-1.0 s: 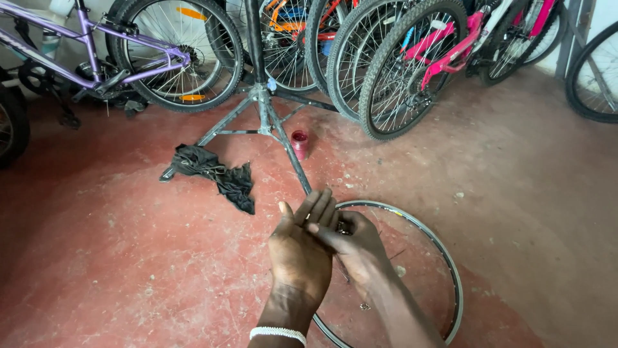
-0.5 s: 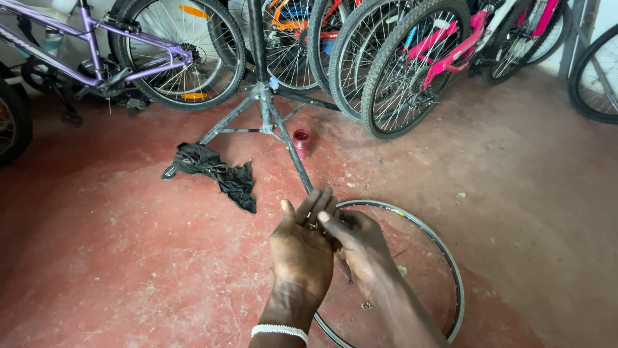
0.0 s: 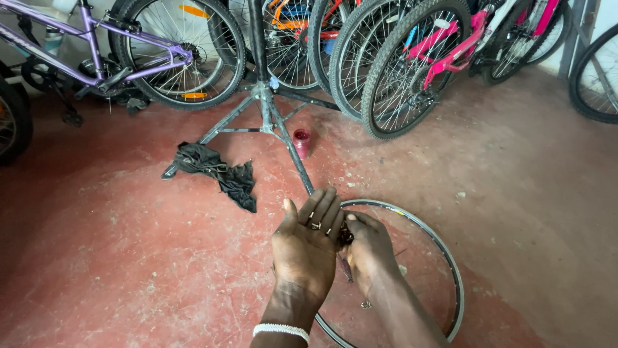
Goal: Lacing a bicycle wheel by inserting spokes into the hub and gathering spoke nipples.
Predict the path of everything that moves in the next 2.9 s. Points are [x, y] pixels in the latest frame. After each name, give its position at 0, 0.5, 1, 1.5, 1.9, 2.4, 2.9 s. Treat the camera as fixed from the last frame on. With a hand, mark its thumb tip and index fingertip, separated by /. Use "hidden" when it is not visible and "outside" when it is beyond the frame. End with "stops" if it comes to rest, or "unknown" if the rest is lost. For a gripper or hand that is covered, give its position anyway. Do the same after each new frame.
right hand: [351, 218]/[337, 214] [329, 222]/[325, 218] [323, 226]/[323, 223] [328, 215]/[323, 222] [332, 221]/[324, 218] [328, 224]/[319, 222] [329, 225]/[317, 227]

